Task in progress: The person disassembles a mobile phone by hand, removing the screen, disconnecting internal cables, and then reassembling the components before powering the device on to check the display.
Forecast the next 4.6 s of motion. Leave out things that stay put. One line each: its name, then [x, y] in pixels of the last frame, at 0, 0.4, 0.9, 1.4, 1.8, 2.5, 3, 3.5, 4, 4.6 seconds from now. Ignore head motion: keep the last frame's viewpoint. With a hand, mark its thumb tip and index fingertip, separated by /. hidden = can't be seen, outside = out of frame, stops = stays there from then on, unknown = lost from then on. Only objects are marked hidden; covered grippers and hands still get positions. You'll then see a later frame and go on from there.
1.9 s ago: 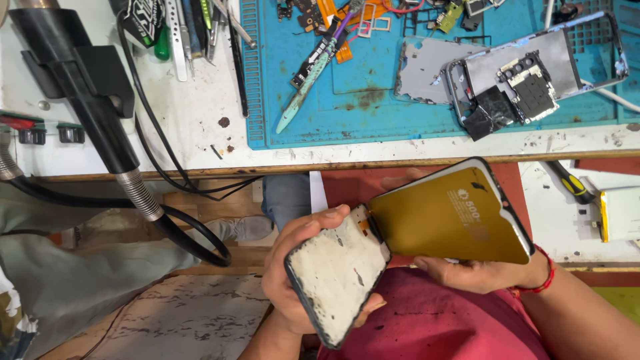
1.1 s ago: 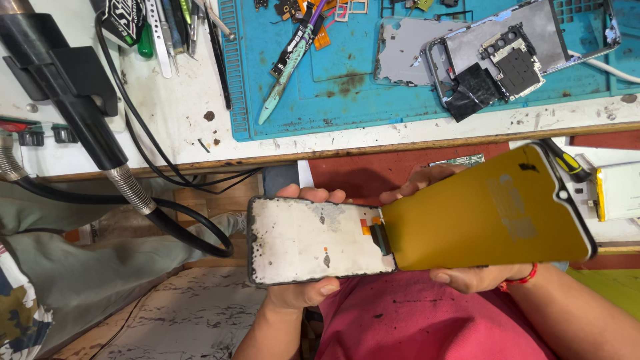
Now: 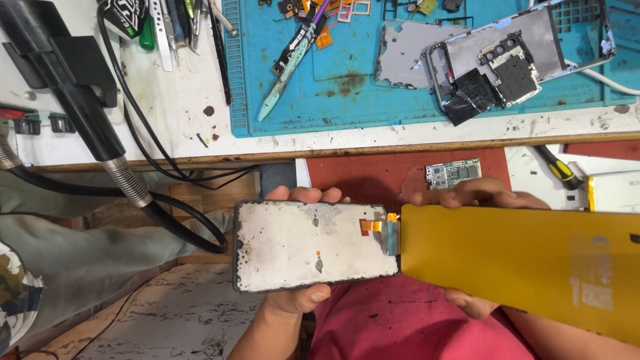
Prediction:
phone chassis with circuit board: [316, 245] [320, 238] [324, 235] [312, 236] [249, 156] [342, 77] [324, 95] stops
yellow-backed phone screen: [525, 262] [525, 223] [532, 206] [550, 267] [521, 203] [497, 215] [404, 237] [379, 222] [369, 210] [334, 200]
left hand: [323, 289]/[283, 186] [321, 285]/[283, 186] [324, 285]/[284, 189] [316, 279]/[267, 194] [230, 198]/[225, 115] [363, 113]/[325, 42] [390, 218]/[388, 185] [369, 211]/[369, 182] [373, 208]/[382, 200] [316, 200]/[317, 168]
right hand: [454, 293]/[503, 202] [474, 273]/[499, 178] [490, 261]/[496, 167] [466, 285]/[567, 208] [539, 262]/[477, 167] [574, 246]/[455, 216] [454, 278]/[399, 228] [407, 229]/[410, 237] [440, 231]/[427, 213] [416, 272]/[403, 242]

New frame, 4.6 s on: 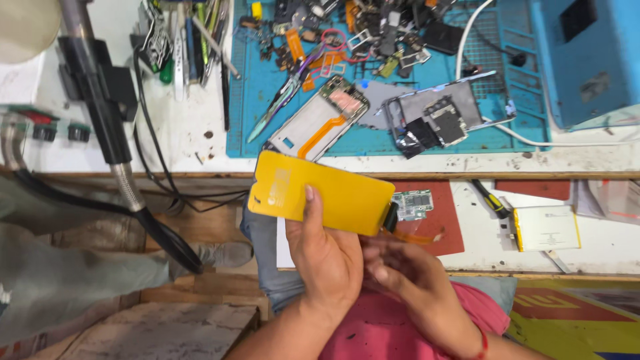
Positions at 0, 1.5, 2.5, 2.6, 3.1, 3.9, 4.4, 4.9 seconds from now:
yellow-backed phone screen: [322, 195] [387, 298] [381, 300] [380, 301] [381, 302] [387, 309] [389, 312] [382, 309]
left hand: [308, 192]/[310, 170] [395, 239]/[398, 240] [392, 246]/[396, 234] [393, 249]/[397, 235] [399, 251]/[400, 241] [404, 258]/[407, 249] [405, 260]/[407, 254] [395, 253]/[401, 246]
right hand: [386, 275]/[375, 251] [421, 242]/[423, 228] [415, 251]/[415, 244] [419, 251]/[415, 241] [421, 251]/[408, 227] [423, 257]/[413, 240] [429, 259]/[412, 234] [407, 258]/[410, 233]

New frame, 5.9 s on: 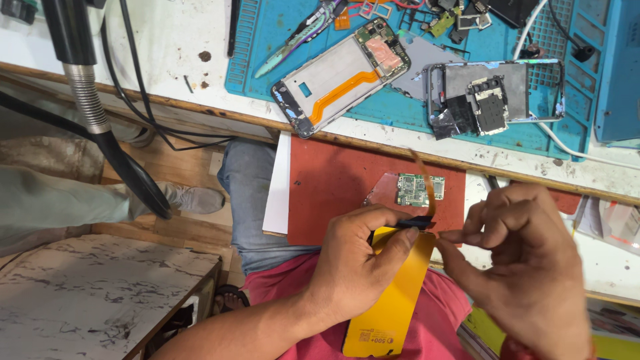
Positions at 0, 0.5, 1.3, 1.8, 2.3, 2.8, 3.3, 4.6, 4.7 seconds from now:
yellow-backed phone screen: [391, 292] [395, 292] [403, 297] [400, 296] [396, 290] [395, 286] [386, 286] [387, 291] [387, 292]
left hand: [410, 234]/[413, 228] [416, 240]/[416, 229] [422, 252]/[428, 244] [414, 250]/[426, 236] [414, 240]/[421, 227] [411, 238]/[412, 218] [398, 244]/[400, 246] [398, 233]/[412, 241] [400, 233]/[412, 241]
right hand: [441, 249]/[488, 239] [432, 241]/[490, 245] [437, 249]/[496, 263] [433, 251]/[493, 266] [431, 278]/[487, 300] [437, 252]/[426, 214] [417, 254]/[401, 222] [410, 253]/[402, 236] [414, 252]/[404, 237]

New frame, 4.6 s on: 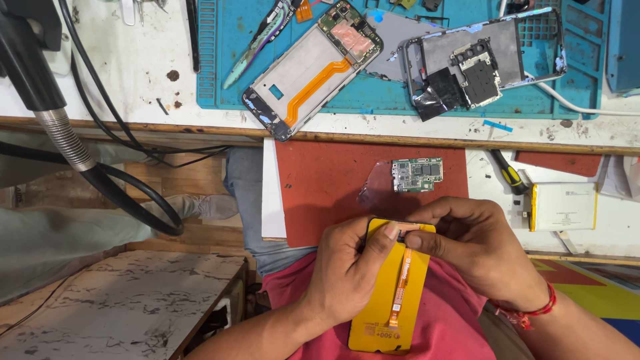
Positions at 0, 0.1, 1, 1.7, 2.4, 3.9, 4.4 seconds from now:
phone chassis with circuit board: [312, 70] [312, 70] [312, 70] [312, 70] [312, 70] [339, 43] [338, 40]
yellow-backed phone screen: [392, 286] [392, 287] [393, 278] [400, 282] [415, 223] [503, 188] [491, 180]
left hand: [393, 227]/[412, 232] [394, 227]/[412, 233] [390, 225]/[402, 229] [388, 252]/[404, 239] [356, 202]/[373, 191] [360, 77]/[341, 13] [360, 69]/[344, 16]
right hand: [417, 242]/[408, 225] [421, 241]/[411, 225] [412, 231]/[407, 201] [420, 235]/[412, 204] [406, 269]/[457, 196] [579, 190]/[465, 161] [553, 172]/[469, 152]

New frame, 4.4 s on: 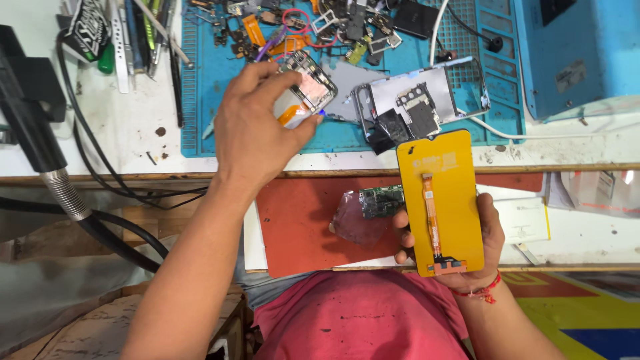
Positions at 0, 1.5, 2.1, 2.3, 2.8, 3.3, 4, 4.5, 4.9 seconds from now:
phone chassis with circuit board: [295, 98] [339, 210] [334, 210] [348, 214] [355, 221] [345, 220] [318, 256] [328, 218] [329, 221]
yellow-backed phone screen: [441, 204] [494, 217] [410, 223] [400, 221] [393, 218] [354, 221] [319, 254] [333, 216] [334, 219]
left hand: [317, 119]/[298, 80] [315, 225]/[330, 149] [316, 227]/[321, 147] [333, 231]/[338, 154] [348, 241]/[345, 166] [350, 255]/[352, 175] [276, 251]/[330, 183] [330, 241]/[326, 179] [331, 244]/[325, 182]
right hand: [490, 193]/[419, 181] [477, 267]/[493, 196] [421, 280]/[449, 191] [411, 278]/[436, 186] [385, 267]/[408, 187] [359, 274]/[371, 224] [342, 340]/[339, 277] [365, 282]/[356, 253] [365, 274]/[357, 253]

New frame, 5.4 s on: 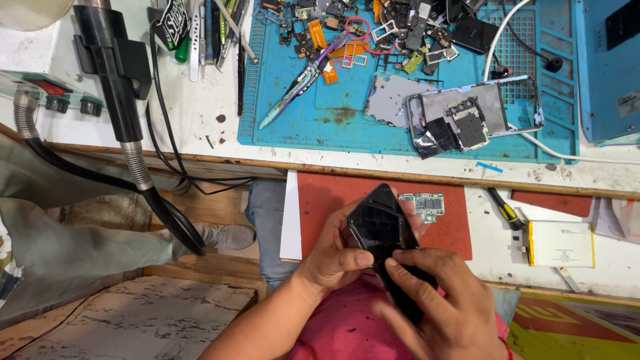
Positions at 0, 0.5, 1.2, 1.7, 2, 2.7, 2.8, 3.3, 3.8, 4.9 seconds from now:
phone chassis with circuit board: [386, 252] [399, 294] [400, 256] [408, 259] [407, 262] [415, 271] [414, 270] [415, 270] [417, 268] [380, 247]
yellow-backed phone screen: [389, 249] [406, 296] [407, 270] [409, 254] [409, 258] [417, 267] [416, 267] [417, 267] [417, 266] hidden
left hand: [369, 260]/[399, 204] [391, 291]/[418, 242] [372, 237]/[387, 223] [396, 262]/[403, 245] [396, 263]/[403, 252] [404, 274]/[409, 264] [403, 272]/[410, 261] [406, 271]/[411, 261] [403, 276]/[410, 263] [340, 222]/[404, 225]
right hand: [378, 304]/[391, 264] [407, 302]/[408, 247] [424, 293]/[422, 234] [408, 287]/[430, 236] [424, 268]/[454, 214] [415, 268]/[430, 243] [420, 269]/[445, 224] [424, 264]/[451, 223] [422, 264]/[451, 225] [392, 295]/[385, 277]

